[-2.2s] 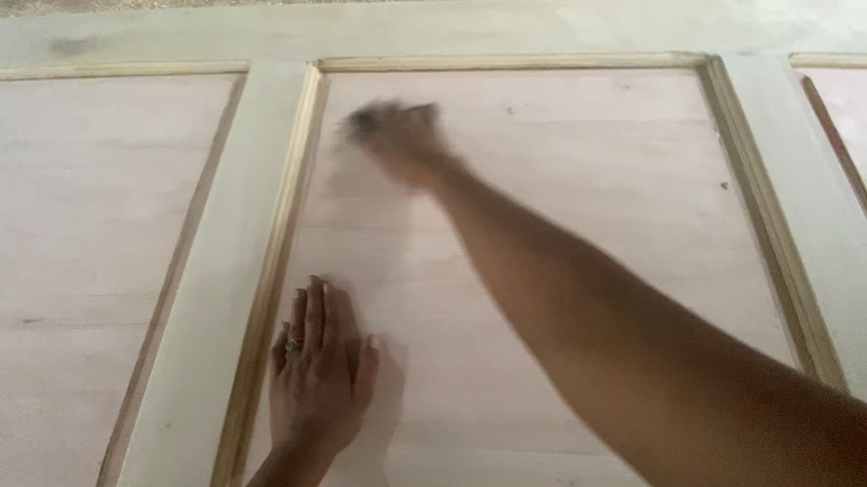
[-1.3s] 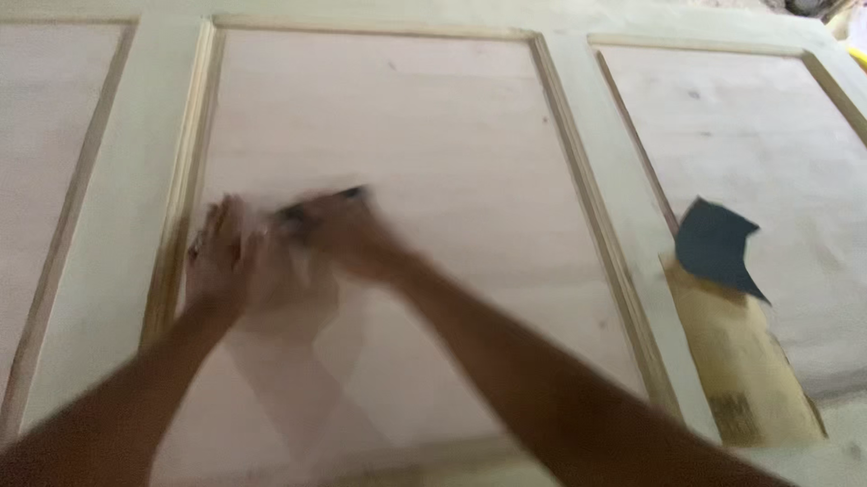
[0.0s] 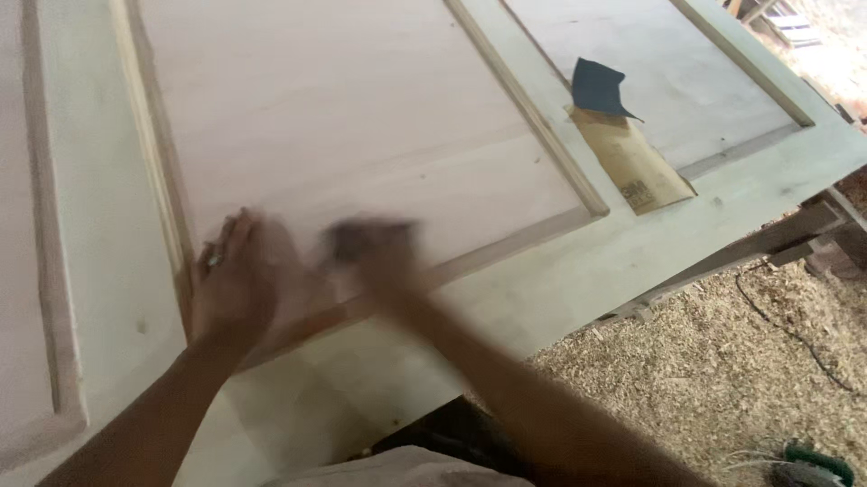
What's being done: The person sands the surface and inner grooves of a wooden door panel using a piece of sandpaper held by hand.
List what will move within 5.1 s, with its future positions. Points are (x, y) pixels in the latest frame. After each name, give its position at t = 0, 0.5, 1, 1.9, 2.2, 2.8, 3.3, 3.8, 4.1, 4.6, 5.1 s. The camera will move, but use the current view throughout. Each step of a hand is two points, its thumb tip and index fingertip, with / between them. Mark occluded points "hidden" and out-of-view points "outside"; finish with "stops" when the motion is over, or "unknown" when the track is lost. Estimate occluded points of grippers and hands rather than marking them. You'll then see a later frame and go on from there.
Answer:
folded black sandpaper piece: (370, 238) (462, 186) (482, 175) (246, 318) (209, 210) (171, 153) (180, 252) (187, 342) (159, 250) (233, 301) (204, 230)
left hand: (270, 260)/(252, 214) (248, 271)/(224, 225) (251, 264)/(228, 224) (143, 306)/(113, 262) (150, 324)/(114, 277) (141, 332)/(98, 291) (136, 331)/(101, 293) (104, 348)/(88, 314) (115, 359)/(106, 322) (137, 358)/(126, 329) (144, 356)/(116, 314)
right hand: (343, 266)/(341, 246) (431, 198)/(435, 176) (461, 194)/(448, 167) (203, 364)/(187, 312) (182, 242)/(163, 200) (156, 183)/(120, 165) (141, 303)/(129, 262) (171, 394)/(149, 351) (148, 294)/(136, 250) (233, 291)/(222, 261) (214, 224)/(203, 204)

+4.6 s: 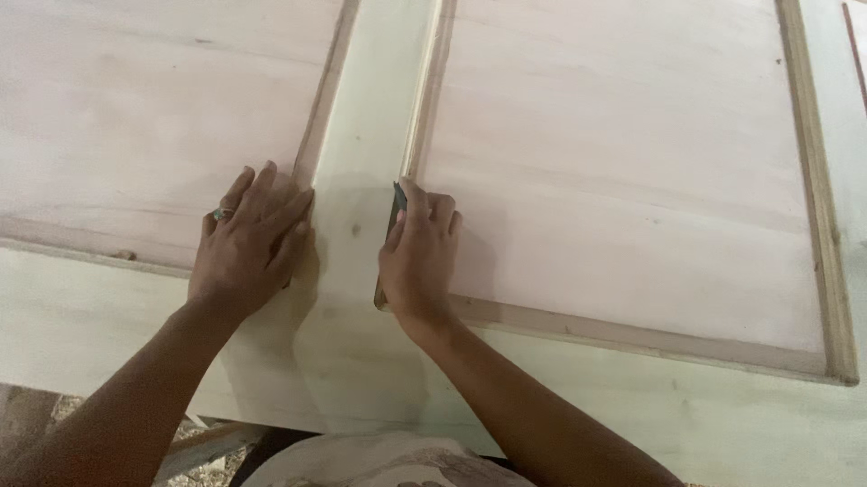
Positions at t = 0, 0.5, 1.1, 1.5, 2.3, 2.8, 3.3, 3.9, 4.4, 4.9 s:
folded black sandpaper piece: (396, 223) (404, 144) (421, 93) (401, 180) (390, 241) (440, 66) (395, 219) (422, 230) (437, 237) (351, 212)
left hand: (304, 229)/(306, 198) (309, 231)/(306, 182) (311, 230)/(303, 182) (311, 231)/(302, 179) (303, 227)/(298, 178) (301, 232)/(300, 182) (290, 235)/(288, 202) (287, 233)/(263, 235) (291, 255)/(266, 261) (280, 251)/(269, 258)
right hand: (401, 214)/(406, 181) (415, 142)/(415, 118) (430, 63)/(448, 55) (408, 170)/(413, 164) (399, 204)/(405, 180) (436, 21)/(445, 21) (398, 186)/(407, 175) (459, 192)/(431, 227) (460, 224)/(480, 207) (348, 197)/(355, 172)

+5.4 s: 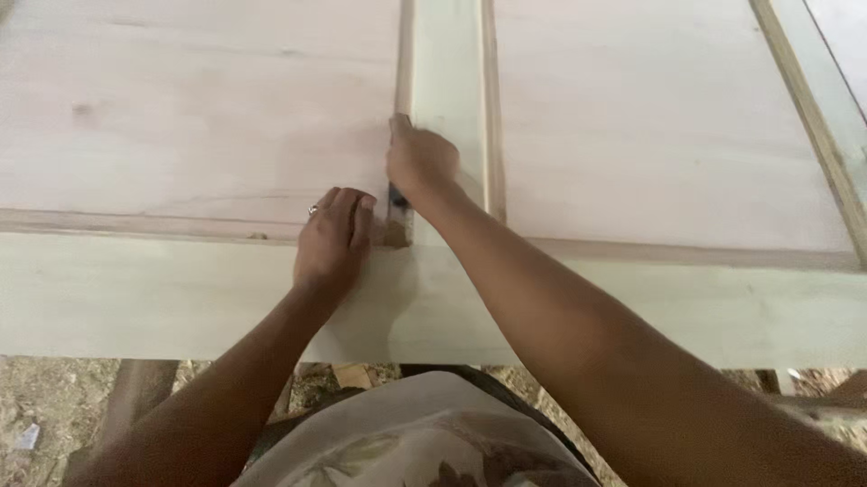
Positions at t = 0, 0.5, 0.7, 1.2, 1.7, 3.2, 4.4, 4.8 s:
left hand: (364, 203)/(364, 207) (394, 159)/(380, 186) (402, 178)/(381, 196) (390, 186)/(373, 192) (397, 195)/(375, 204) (402, 192)/(387, 181) (398, 169)/(386, 164) (398, 205)/(387, 195)
right hand: (393, 138)/(398, 127) (403, 164)/(413, 115) (417, 169)/(416, 116) (433, 163)/(444, 123) (438, 167)/(444, 132) (437, 150)/(441, 138) (433, 158)/(438, 148) (437, 159)/(437, 150)

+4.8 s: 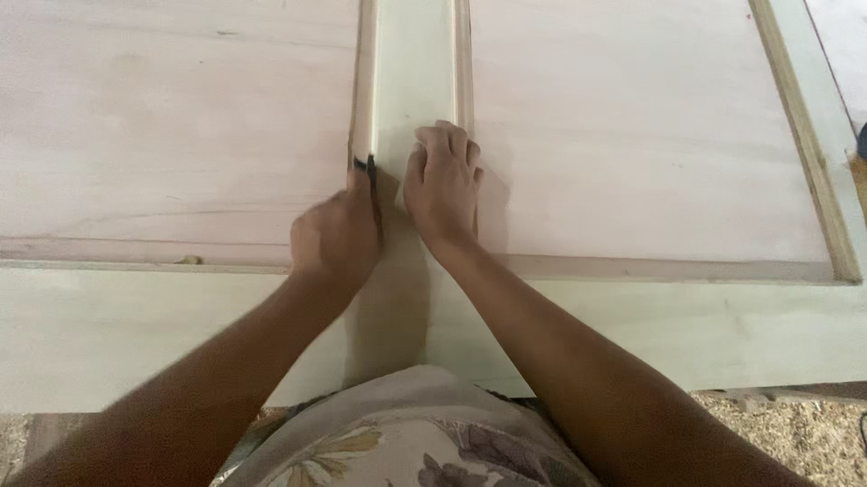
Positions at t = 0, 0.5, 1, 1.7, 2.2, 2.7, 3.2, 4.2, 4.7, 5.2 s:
folded black sandpaper piece: (368, 176) (378, 176) (405, 174) (387, 122) (376, 163) (357, 104) (360, 159) (338, 142) (360, 199) (377, 171)
left hand: (369, 202)/(357, 188) (368, 208)/(357, 176) (403, 201)/(392, 175) (377, 126)/(374, 129) (388, 189)/(369, 184) (358, 109)/(344, 102) (353, 177)/(338, 164) (319, 151)/(322, 135) (366, 208)/(348, 206) (370, 195)/(359, 180)

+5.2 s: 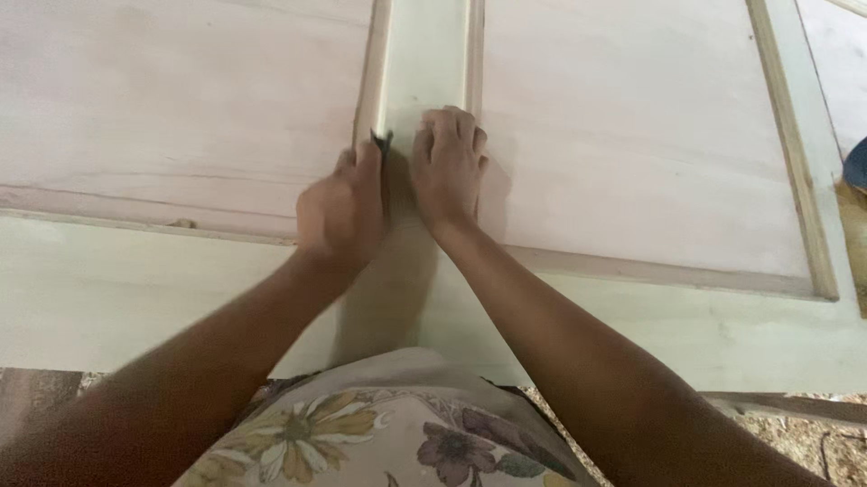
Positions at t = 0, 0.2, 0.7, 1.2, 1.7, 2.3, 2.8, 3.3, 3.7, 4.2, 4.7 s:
folded black sandpaper piece: (383, 156) (378, 123) (380, 128) (381, 123) (371, 144) (364, 148) (351, 195) (360, 186) (359, 215) (357, 204) (363, 160)
left hand: (375, 179)/(364, 164) (368, 146)/(361, 133) (371, 152)/(362, 120) (369, 156)/(359, 125) (374, 141)/(348, 135) (231, 163)/(176, 116) (233, 174)/(176, 128) (230, 173)/(177, 128) stops
right hand: (423, 133)/(425, 127) (425, 133)/(426, 125) (425, 129)/(427, 121) (423, 132)/(425, 124) (405, 143)/(427, 72) (381, 153)/(366, 133) (382, 177)/(361, 175) (399, 170)/(366, 167) (387, 211)/(355, 203) (389, 176)/(352, 180) (391, 171)/(369, 172)

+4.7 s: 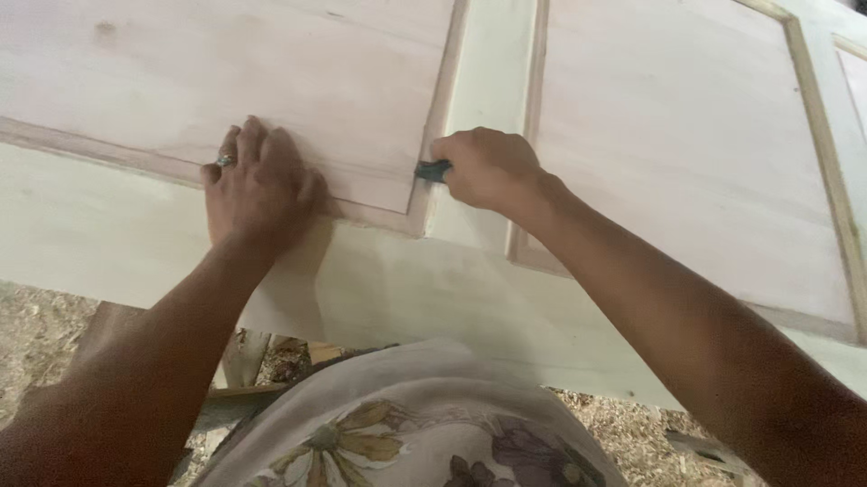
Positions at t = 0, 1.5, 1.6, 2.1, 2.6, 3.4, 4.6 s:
folded black sandpaper piece: (433, 170) (477, 149) (471, 155) (481, 159) (482, 161) (419, 172) (439, 217)
left hand: (310, 177)/(271, 132) (381, 187)/(384, 169) (418, 197)/(421, 189) (436, 207)/(438, 206) (439, 195)/(429, 182) (422, 145)/(400, 157) (447, 184)/(427, 198)
right hand: (458, 182)/(436, 183) (474, 163)/(481, 152) (469, 172)/(477, 162) (476, 172)/(479, 168) (477, 172)/(481, 170) (490, 167)/(489, 140) (484, 172)/(487, 141)

